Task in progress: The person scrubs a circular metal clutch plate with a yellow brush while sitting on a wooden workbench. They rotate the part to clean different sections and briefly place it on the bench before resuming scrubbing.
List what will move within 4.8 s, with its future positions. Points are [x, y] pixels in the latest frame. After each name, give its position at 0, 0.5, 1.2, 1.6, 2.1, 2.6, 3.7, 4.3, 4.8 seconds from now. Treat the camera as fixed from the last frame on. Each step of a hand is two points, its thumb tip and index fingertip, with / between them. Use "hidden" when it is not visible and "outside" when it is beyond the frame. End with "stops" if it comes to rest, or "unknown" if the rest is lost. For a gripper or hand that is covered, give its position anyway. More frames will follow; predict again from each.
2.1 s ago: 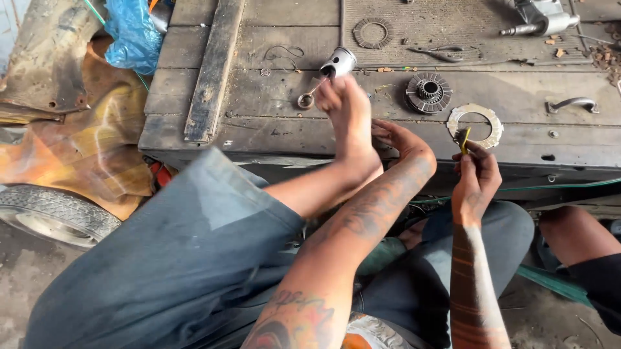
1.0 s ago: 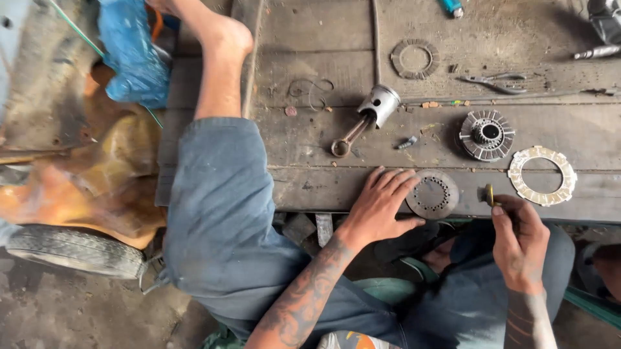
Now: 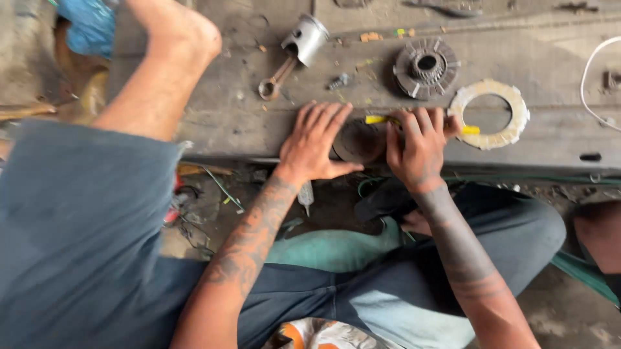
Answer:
yellow brush: [422, 124] [426, 130] [419, 124] [412, 131] [407, 120] [407, 97] [386, 101] [393, 103] [386, 109]
left hand: [358, 171]/[350, 106] [363, 165]/[351, 112] [354, 169]/[346, 113] [350, 167]/[347, 112] [338, 160]/[356, 107] [335, 164]/[338, 109] [330, 152]/[340, 102] [327, 148]/[343, 101] [327, 143]/[343, 101]
right hand: [389, 121]/[392, 114] [396, 122]/[397, 122] [380, 130]/[390, 129] [373, 132]/[382, 132] [373, 121]/[378, 120] [368, 99]/[376, 102] [353, 110]/[353, 117] [358, 108]/[361, 117] [350, 114]/[352, 118]

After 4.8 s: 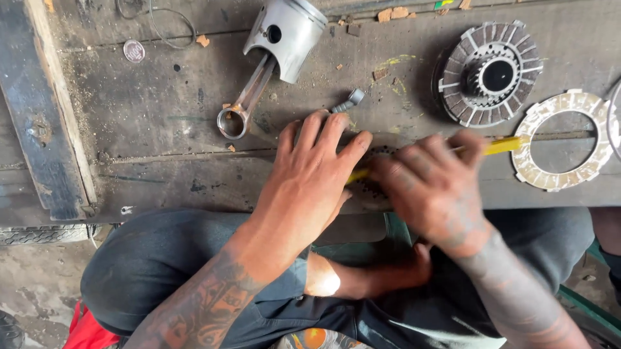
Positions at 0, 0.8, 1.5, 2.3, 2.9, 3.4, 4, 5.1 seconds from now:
toothed metal clutch plate: [371, 179] [397, 176] [393, 183] [383, 191] [379, 185] [382, 190] [384, 191] [395, 199]
yellow brush: [437, 159] [517, 137] [517, 218] [506, 183] [525, 178] [501, 187] [512, 175] [486, 190]
left hand: [339, 191]/[362, 136] [383, 216]/[415, 143] [346, 175]/[427, 125] [351, 156]/[416, 169] [346, 147]/[409, 171] [353, 153]/[414, 168] [359, 160]/[416, 169] [379, 171]/[416, 178]
right hand: [376, 162]/[380, 167] [492, 134]/[481, 128] [550, 236]/[485, 172] [430, 203]/[459, 187] [439, 192]/[475, 182] [422, 207]/[455, 190] [434, 184]/[467, 175] [414, 212]/[445, 191]

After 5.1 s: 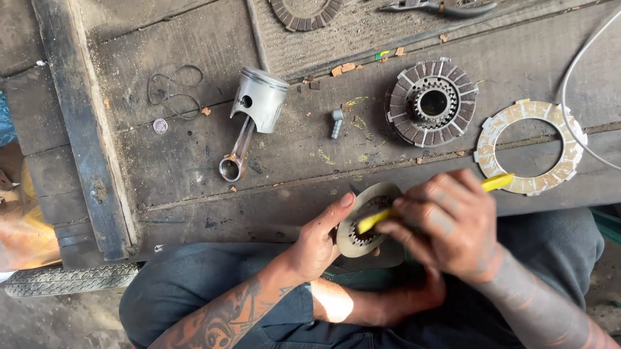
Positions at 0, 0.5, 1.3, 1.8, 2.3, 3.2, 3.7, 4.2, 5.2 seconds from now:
toothed metal clutch plate: [370, 220] [371, 220] [370, 218] [372, 219] [371, 216] [364, 213] [364, 206] [358, 202] [241, 177]
yellow brush: [434, 203] [432, 209] [439, 192] [434, 197] [430, 199] [425, 195] [425, 198] [413, 236] [368, 240]
left hand: [349, 196]/[390, 199] [353, 196]/[388, 205] [353, 195]/[394, 203] [352, 196]/[393, 203] [348, 192]/[391, 199] [340, 176]/[389, 180] [345, 162]/[395, 183] [337, 169]/[377, 172] [154, 182]/[227, 88]
right hand: [375, 229]/[399, 208] [372, 236]/[393, 216] [386, 212]/[411, 200] [387, 213]/[407, 205] [381, 215]/[401, 200] [375, 204]/[395, 199] [367, 208]/[386, 194] [344, 231]/[372, 224] [294, 245]/[327, 229]

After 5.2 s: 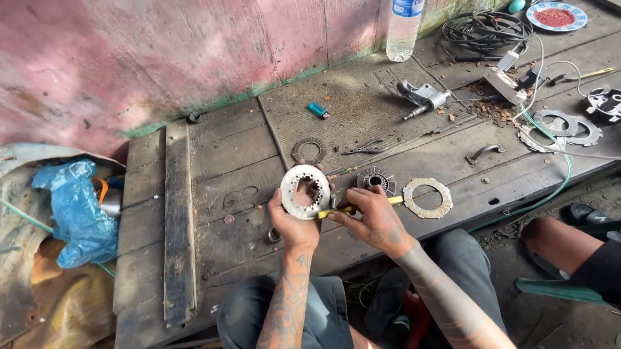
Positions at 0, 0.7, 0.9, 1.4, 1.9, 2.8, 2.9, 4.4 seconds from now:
toothed metal clutch plate: [306, 192] [294, 198] [298, 198] [300, 200] [296, 202] [290, 208] stops
yellow brush: [360, 207] [349, 185] [333, 195] [320, 209] [317, 205] [308, 217] [310, 212] [306, 220]
left hand: [276, 191]/[301, 162] [263, 201]/[286, 166] [271, 200]/[290, 167] [274, 203]/[292, 170] [272, 211]/[283, 176] [271, 218]/[276, 184] stops
right hand: [330, 215]/[343, 211] [355, 190]/[350, 189] [341, 202]/[333, 180] [326, 217]/[312, 205] [322, 212]/[307, 199] [315, 223]/[302, 211] [316, 220]/[304, 208] [317, 231]/[306, 220]

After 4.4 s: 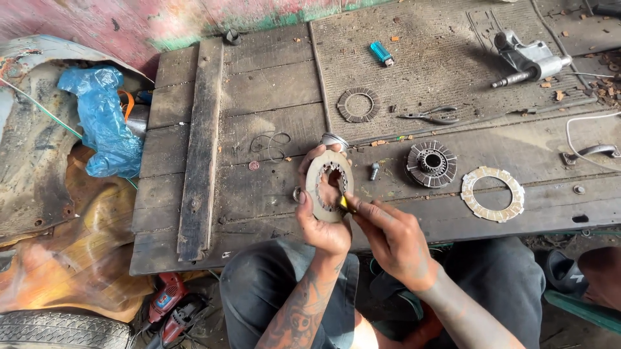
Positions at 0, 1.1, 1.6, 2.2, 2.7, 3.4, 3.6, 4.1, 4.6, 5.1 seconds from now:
toothed metal clutch plate: [330, 186] [326, 197] [323, 203] [321, 202] [322, 203] [319, 203] [321, 201] [320, 200] [321, 194] [331, 193]
yellow brush: [344, 202] [356, 231] [362, 203] [351, 229] [364, 198] [350, 234] [359, 203] [356, 208] [346, 225] [349, 222]
left hand: [302, 193]/[315, 149] [294, 215]/[325, 168] [304, 228]/[318, 178] [301, 230]/[311, 182] [307, 231]/[315, 182] [303, 230]/[302, 187] [310, 226]/[314, 179] [308, 224]/[313, 178] [290, 206]/[309, 165] [302, 191]/[327, 161]
right hand: [355, 217]/[345, 202] [361, 247]/[352, 222] [368, 220]/[363, 203] [360, 245]/[351, 223] [369, 212]/[364, 192] [356, 250]/[351, 229] [364, 219]/[359, 203] [362, 221]/[354, 200] [358, 241]/[359, 238] [365, 236]/[352, 219]

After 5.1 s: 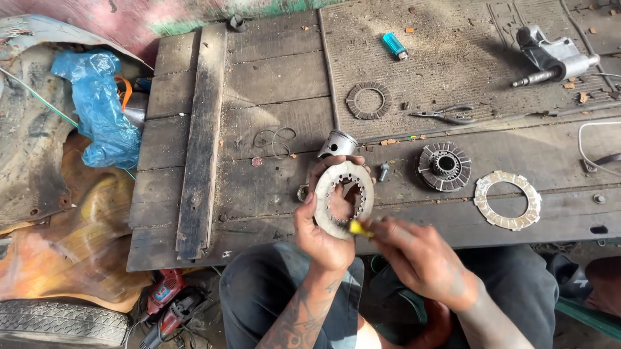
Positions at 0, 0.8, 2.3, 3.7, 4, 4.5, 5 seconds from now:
toothed metal clutch plate: [343, 200] [352, 200] [383, 210] [364, 203] [371, 210] [386, 216] [389, 219]
yellow brush: [360, 229] [370, 214] [394, 189] [492, 171] [461, 210] [456, 210] [442, 216]
left hand: [312, 197]/[340, 164] [316, 191]/[353, 157] [363, 210]/[386, 171] [327, 201]/[366, 160] [343, 215]/[373, 165] [367, 230]/[395, 176] [359, 229]/[398, 182]
right hand: [377, 244]/[364, 226] [385, 227]/[375, 220] [404, 208]/[401, 188] [493, 189]/[499, 181] [427, 207]/[427, 193] [420, 208]/[420, 193] [408, 220]/[409, 205]

